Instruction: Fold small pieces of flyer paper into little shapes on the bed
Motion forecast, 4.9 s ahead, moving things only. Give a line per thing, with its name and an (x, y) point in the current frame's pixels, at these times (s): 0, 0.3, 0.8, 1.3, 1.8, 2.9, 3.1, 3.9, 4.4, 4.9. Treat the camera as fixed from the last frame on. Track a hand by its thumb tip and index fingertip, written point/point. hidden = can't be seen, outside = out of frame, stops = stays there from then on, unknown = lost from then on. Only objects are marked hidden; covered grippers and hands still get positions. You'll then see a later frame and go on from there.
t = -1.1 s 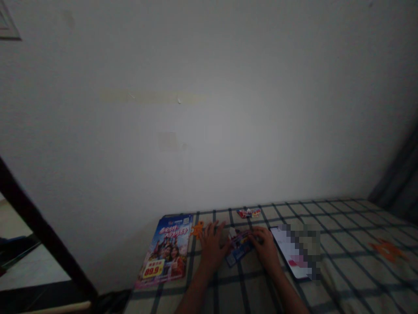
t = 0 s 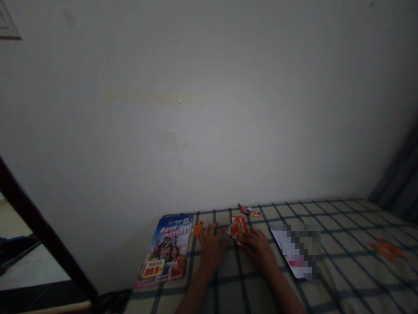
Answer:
red and blue folded flyer paper: (238, 229) (238, 232) (237, 239) (236, 242) (239, 244) (236, 240) (235, 241) (236, 234) stops
left hand: (226, 238)/(226, 228) (228, 240)/(229, 236) (229, 243)/(229, 233) (229, 241)/(229, 232) (232, 248)/(231, 238) (230, 243)/(228, 233) (228, 244)/(231, 235) (235, 245)/(234, 237) stops
right hand: (243, 246)/(239, 241) (242, 247)/(238, 243) (246, 243)/(240, 234) (246, 245)/(241, 243) (249, 239)/(248, 234) (250, 241)/(245, 238) (249, 244)/(242, 239) (243, 250)/(242, 247) (240, 248)/(240, 245) (239, 247)/(238, 238)

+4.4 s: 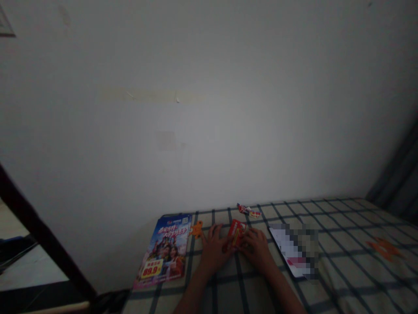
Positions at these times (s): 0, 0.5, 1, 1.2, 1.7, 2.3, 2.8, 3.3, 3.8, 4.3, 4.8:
left hand: (236, 249)/(233, 236) (234, 247)/(233, 236) (234, 250)/(235, 243) stops
right hand: (239, 248)/(239, 245) (238, 247)/(237, 238) (241, 243)/(237, 238) (243, 242)/(236, 233) (243, 239)/(238, 235) (244, 238)/(241, 236) (242, 241)/(241, 239) (240, 249)/(241, 239) (242, 239)/(241, 237) (241, 245)/(241, 237) (241, 247)/(241, 239)

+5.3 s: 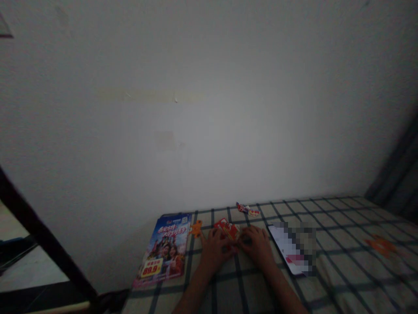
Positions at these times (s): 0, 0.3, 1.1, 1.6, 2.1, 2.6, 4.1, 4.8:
left hand: (237, 252)/(236, 240) (236, 251)/(236, 240) (236, 252)/(236, 240) (236, 251)/(236, 241) (236, 251)/(236, 240) (237, 251)/(236, 241) (226, 239)/(227, 233) (223, 240)/(226, 229)

